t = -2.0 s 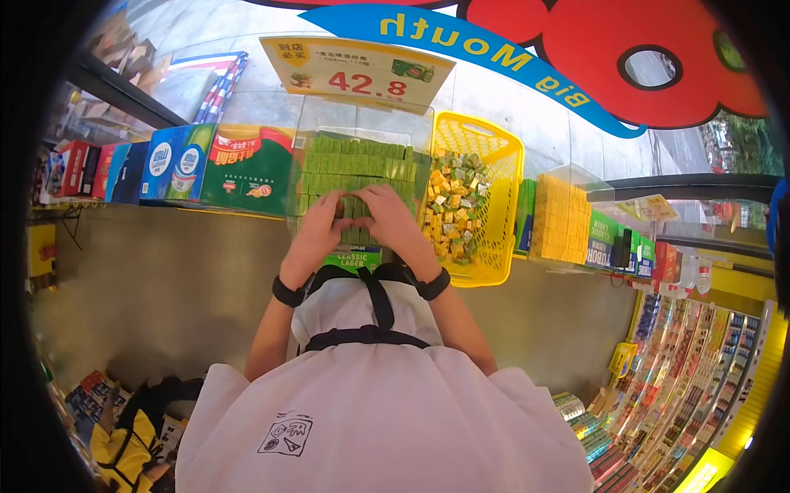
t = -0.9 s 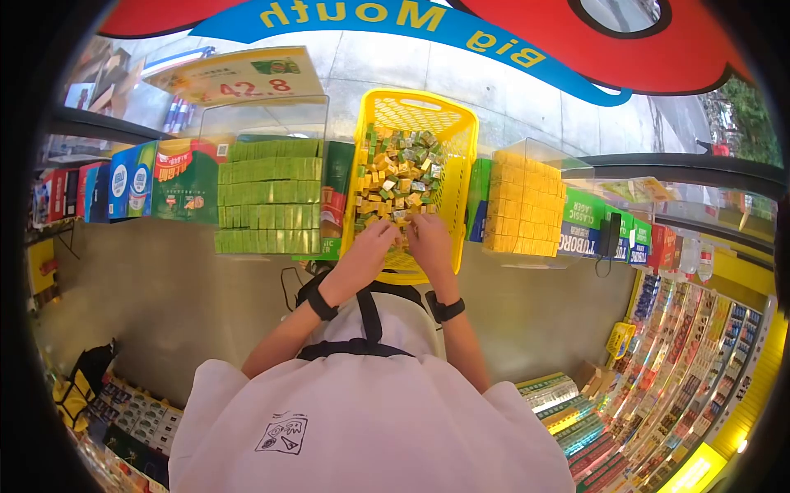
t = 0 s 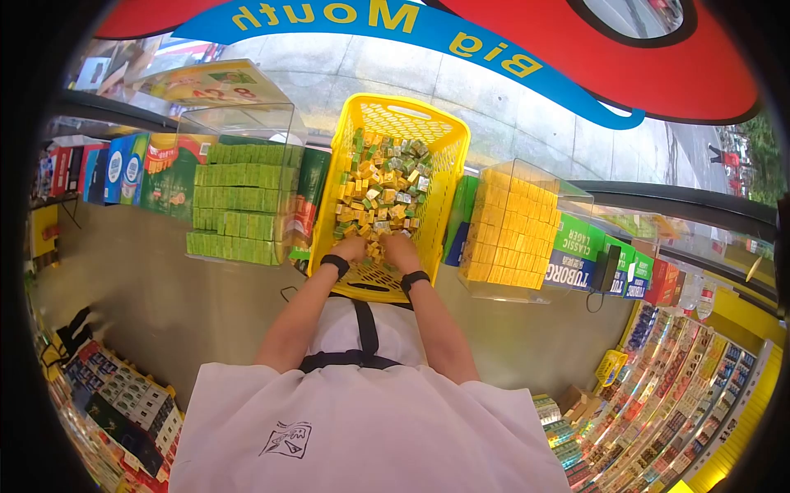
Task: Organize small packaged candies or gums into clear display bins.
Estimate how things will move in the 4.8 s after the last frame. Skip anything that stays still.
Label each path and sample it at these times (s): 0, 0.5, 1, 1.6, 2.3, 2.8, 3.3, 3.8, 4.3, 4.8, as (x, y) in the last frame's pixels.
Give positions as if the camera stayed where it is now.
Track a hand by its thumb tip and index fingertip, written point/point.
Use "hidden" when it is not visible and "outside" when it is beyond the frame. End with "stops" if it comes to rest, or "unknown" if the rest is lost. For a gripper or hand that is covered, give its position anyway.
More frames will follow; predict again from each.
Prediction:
bunch of green candy packs: hidden hidden (376, 226) (369, 225) (355, 234) (347, 245) (322, 259) (230, 255) (188, 224) (207, 219)
left hand: (359, 252)/(361, 247) (361, 250)/(365, 238) (372, 229)/(367, 217) (374, 231)/(367, 212) (362, 238)/(358, 221) (357, 255)/(357, 237) (333, 271)/(330, 245) (244, 263)/(246, 240) (186, 222)/(184, 203) (198, 221)/(201, 201)
right hand: (385, 250)/(385, 242) (391, 248)/(393, 247) (389, 235)/(388, 232) (372, 235)/(377, 214) (358, 251)/(358, 223) (349, 261)/(349, 235) (326, 283)/(321, 250) (237, 283)/(224, 249) (198, 236)/(192, 211) (211, 230)/(205, 205)

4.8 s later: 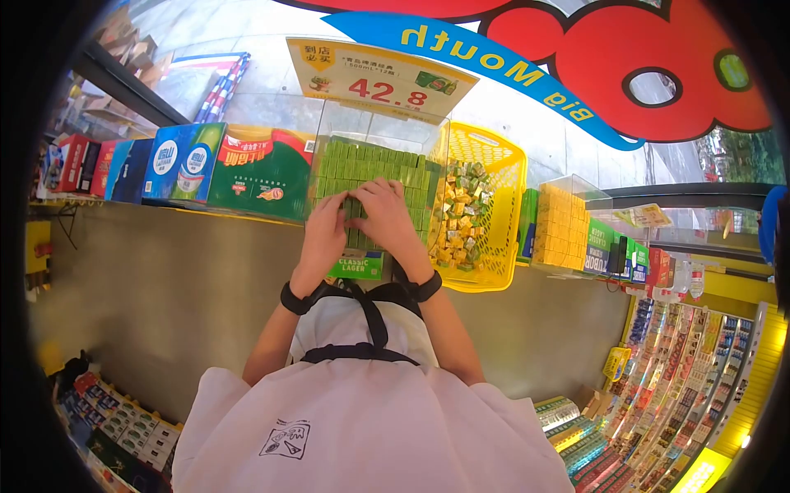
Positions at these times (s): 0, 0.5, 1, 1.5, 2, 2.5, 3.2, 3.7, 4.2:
bunch of green candy packs: (351, 207) (361, 206) (362, 209) (362, 210) (371, 208) (377, 208) (390, 196) hidden hidden
left hand: (338, 210)/(346, 189) (350, 212)/(356, 190) (352, 216)/(357, 195) (353, 215)/(362, 194) (361, 216)/(370, 196) (371, 216)/(379, 193) (384, 212)/(394, 182) (470, 249)/(484, 238) (449, 242)/(448, 234)
right hand: (353, 220)/(353, 193) (365, 214)/(363, 195) (367, 218)/(368, 198) (367, 222)/(369, 198) (374, 216)/(380, 202) (385, 213)/(387, 200) (399, 211)/(394, 190) (491, 217)/(491, 213) (465, 239)/(462, 227)

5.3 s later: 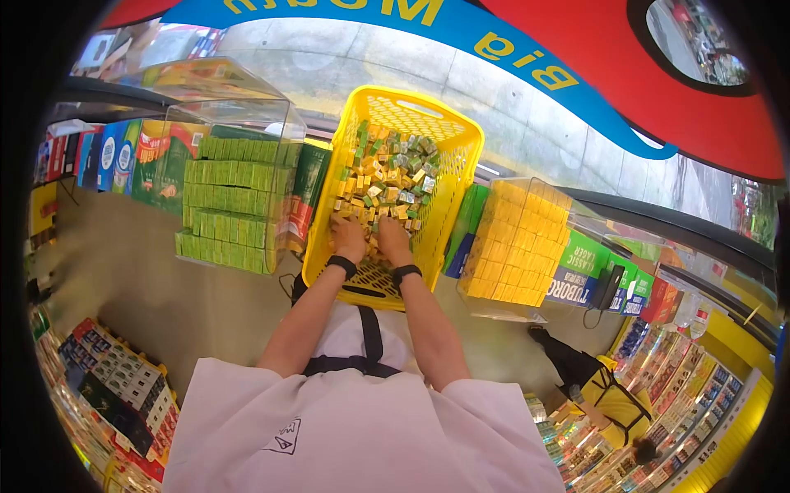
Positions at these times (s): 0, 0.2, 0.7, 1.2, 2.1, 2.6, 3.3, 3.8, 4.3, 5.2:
bunch of green candy packs: hidden hidden hidden hidden (380, 230) (360, 247) (335, 267) (229, 258) (167, 222) (179, 218)
left hand: (354, 229)/(348, 217) (358, 228)/(347, 218) (362, 222)/(350, 217) (360, 222)/(353, 220) (371, 240)/(371, 215) (364, 264)/(365, 231) (335, 282)/(339, 252) (237, 276)/(223, 242) (165, 236)/(157, 210) (168, 242)/(166, 223)
right hand: (377, 231)/(384, 224) (378, 233)/(383, 223) (385, 233)/(386, 229) (387, 231)/(388, 231) (386, 232)/(394, 218) (365, 251)/(375, 231) (332, 268)/(346, 236) (226, 269)/(239, 235) (163, 227)/(168, 206) (187, 216)/(190, 197)

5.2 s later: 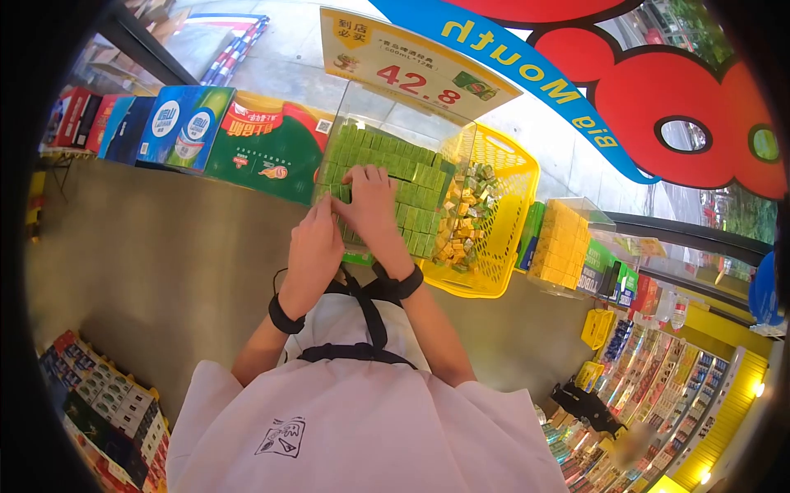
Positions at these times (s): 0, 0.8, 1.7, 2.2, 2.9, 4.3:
left hand: (332, 215)/(330, 194) (339, 215)/(334, 190) (372, 234)/(386, 202) (466, 265)/(483, 246) (433, 246)/(428, 244) (461, 232)/(465, 222)
right hand: (336, 196)/(348, 177) (347, 205)/(345, 188) (397, 203)/(393, 183) (485, 226)/(483, 221) (429, 250)/(428, 237) (486, 199)/(488, 184)

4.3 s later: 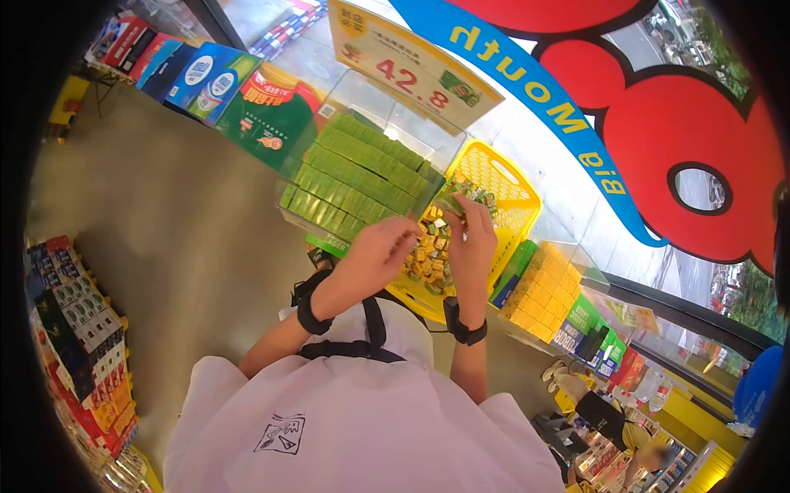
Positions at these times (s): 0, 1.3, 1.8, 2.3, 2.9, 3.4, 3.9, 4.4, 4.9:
green candy pack: (451, 205) (297, 172) (300, 170) (299, 173) hidden hidden hidden hidden hidden
left hand: (411, 236)/(419, 228) (294, 199)/(293, 183) (296, 198)/(296, 181) (298, 203)/(299, 187) (333, 205)/(343, 189) (441, 263)/(459, 253) (423, 256)/(438, 250) (414, 263)/(418, 257) (422, 266)/(417, 260)
right hand: (452, 211)/(456, 195) (306, 169)/(302, 157) (306, 170)/(308, 160) (305, 169)/(305, 161) (360, 185)/(360, 181) (460, 253)/(459, 253) (444, 275)/(446, 268) (439, 280)/(445, 276) (424, 270)/(429, 255)

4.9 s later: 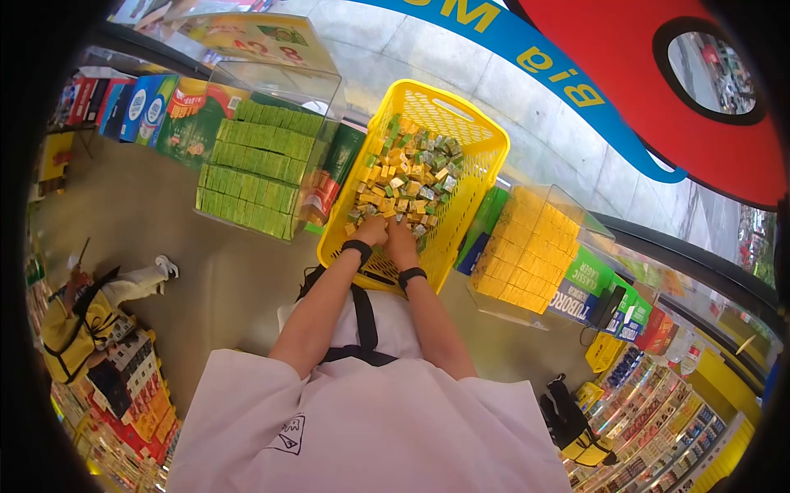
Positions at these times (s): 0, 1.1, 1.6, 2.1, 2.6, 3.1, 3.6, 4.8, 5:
bunch of yellow candy packs: hidden hidden (394, 211) (375, 234) (411, 259) (521, 268) (542, 273) (499, 293) (497, 291)
left hand: (382, 233)/(378, 228) (381, 229)/(377, 225) (381, 214)/(380, 218) (368, 236)/(372, 216) (407, 263)/(414, 245) (518, 263)/(515, 251) (539, 278)/(539, 253) (487, 314)/(492, 307) (481, 311)/(484, 303)
right hand: (387, 237)/(391, 220) (390, 236)/(395, 227) (399, 208)/(405, 201) (385, 233)/(386, 220) (429, 259)/(429, 245) (537, 267)/(539, 247) (539, 294)/(552, 266) (495, 300)/(504, 283) (495, 298)/(503, 280)

